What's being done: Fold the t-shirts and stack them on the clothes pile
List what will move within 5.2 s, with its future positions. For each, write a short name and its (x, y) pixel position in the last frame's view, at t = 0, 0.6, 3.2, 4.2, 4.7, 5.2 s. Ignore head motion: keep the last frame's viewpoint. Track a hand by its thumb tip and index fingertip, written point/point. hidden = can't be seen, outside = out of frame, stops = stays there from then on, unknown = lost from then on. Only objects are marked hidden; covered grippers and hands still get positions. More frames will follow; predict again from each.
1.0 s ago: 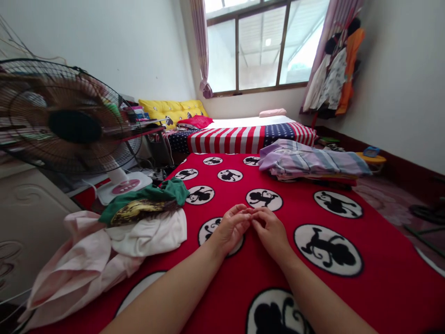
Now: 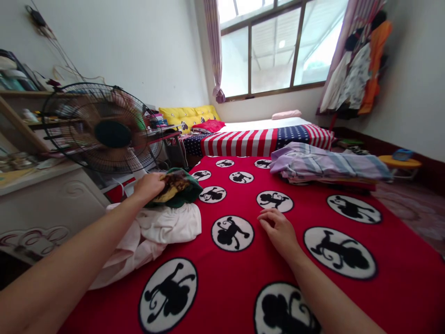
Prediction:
green t-shirt: (176, 188) (261, 227) (262, 220) (259, 226) stops
left hand: (168, 178)/(168, 178) (275, 236)/(276, 222) (219, 190)/(219, 186) (239, 212)/(242, 208) (227, 209)/(233, 207) (230, 202)/(235, 201)

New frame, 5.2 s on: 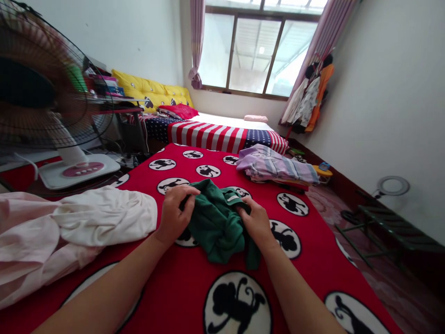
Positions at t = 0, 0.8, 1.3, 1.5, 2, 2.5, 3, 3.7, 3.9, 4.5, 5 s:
green t-shirt: (219, 223) (216, 218) (211, 225) (210, 224) (209, 224) (209, 224) (215, 227) (253, 227) (255, 227) (247, 261) (240, 259)
left hand: (194, 197)/(199, 195) (210, 212)/(202, 180) (199, 198)/(204, 188) (195, 199)/(195, 183) (192, 198)/(194, 188) (185, 194)/(188, 185) (187, 195)/(182, 184) (189, 196)/(190, 194) (203, 198)/(206, 192) (229, 230)/(235, 219) (204, 203)/(204, 200)
right hand: (239, 207)/(237, 202) (233, 198)/(230, 194) (210, 228)/(212, 210) (211, 227)/(212, 210) (210, 224)/(212, 210) (212, 222)/(212, 210) (227, 210)/(224, 202) (305, 180)/(320, 169) (301, 178)/(313, 165) (271, 200)/(282, 186) (274, 199)/(273, 201)

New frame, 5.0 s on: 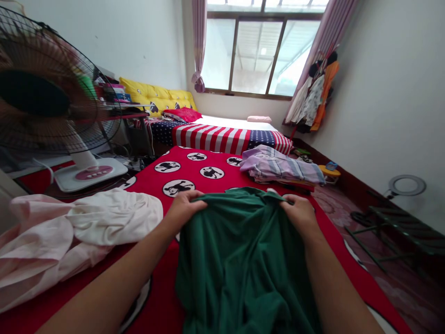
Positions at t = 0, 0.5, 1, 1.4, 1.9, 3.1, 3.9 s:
green t-shirt: (245, 260) (246, 241) (246, 249) (258, 244) (233, 262) (235, 244) (222, 249)
left hand: (208, 204)/(208, 201) (206, 200)/(209, 193) (222, 226)/(237, 210) (215, 201)/(216, 207) (186, 182)/(185, 177) (183, 186)/(180, 180) (202, 209)/(209, 180)
right hand: (278, 200)/(278, 202) (275, 192)/(276, 181) (259, 199)/(256, 193) (307, 182)/(322, 181) (223, 231)/(212, 231) (266, 195)/(268, 193) (268, 231)/(261, 233)

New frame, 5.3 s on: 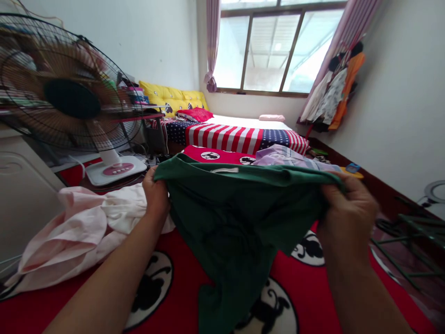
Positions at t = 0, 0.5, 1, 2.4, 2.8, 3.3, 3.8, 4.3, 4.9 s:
green t-shirt: (233, 221) (257, 214) (239, 228) (233, 239) (226, 239) (226, 239) (230, 228) (234, 231) (234, 236)
left hand: (170, 170)/(168, 171) (144, 107)/(137, 108) (191, 155)/(191, 156) (126, 257)/(139, 271) (170, 287)/(191, 276) (252, 223)/(252, 206) unknown
right hand: (315, 181)/(314, 176) outside (301, 181)/(297, 181) (367, 313)/(346, 282) (323, 328)/(312, 313) (248, 220)/(244, 205) (295, 194)/(298, 191) (299, 191)/(303, 188) (319, 274)/(335, 285)

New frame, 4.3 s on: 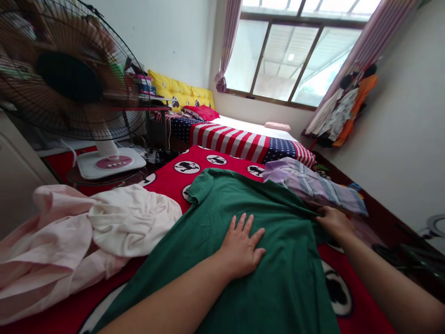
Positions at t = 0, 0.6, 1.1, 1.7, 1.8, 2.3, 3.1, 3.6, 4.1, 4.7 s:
green t-shirt: (236, 249) (241, 261) (235, 268) (237, 253) (237, 253) (231, 235) (238, 247) (230, 245) (226, 240) (238, 259)
left hand: (268, 250)/(265, 229) (268, 254)/(265, 230) (274, 276)/(266, 232) (276, 289)/(268, 236) (276, 288)/(268, 236) (275, 284)/(268, 234) (260, 249)/(262, 230) (199, 187)/(191, 185) (201, 163)/(201, 160) (242, 185)/(237, 178)
right hand: (314, 213)/(317, 210) (345, 329)/outside outside (262, 219)/(260, 215) (259, 201)/(257, 194) (254, 184)/(252, 179) (252, 207)/(252, 197) (251, 206)/(253, 197) (251, 206)/(253, 197) (248, 207)/(253, 193)

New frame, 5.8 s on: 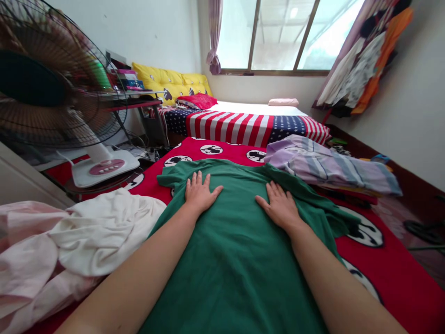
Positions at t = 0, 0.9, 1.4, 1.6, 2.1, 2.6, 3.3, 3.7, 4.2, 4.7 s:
green t-shirt: (236, 237) (236, 237) (236, 237) (236, 237) (236, 237) (236, 237) (236, 237) (236, 237) (231, 246) (228, 249)
left hand: (224, 187)/(211, 175) (227, 190)/(221, 177) (228, 190)/(220, 177) (226, 194)/(219, 180) (231, 267)/(231, 226) outside/(194, 309) outside/(215, 324) outside/(218, 288) (175, 175)/(169, 174) (196, 162)/(193, 158)
right hand: (255, 197)/(264, 185) (233, 176)/(241, 166) (294, 238)/(297, 216) (293, 238)/(296, 216) (272, 265)/(276, 231) outside/(320, 318) outside (288, 287)/(286, 268) (246, 241)/(242, 237) (249, 240)/(243, 238)

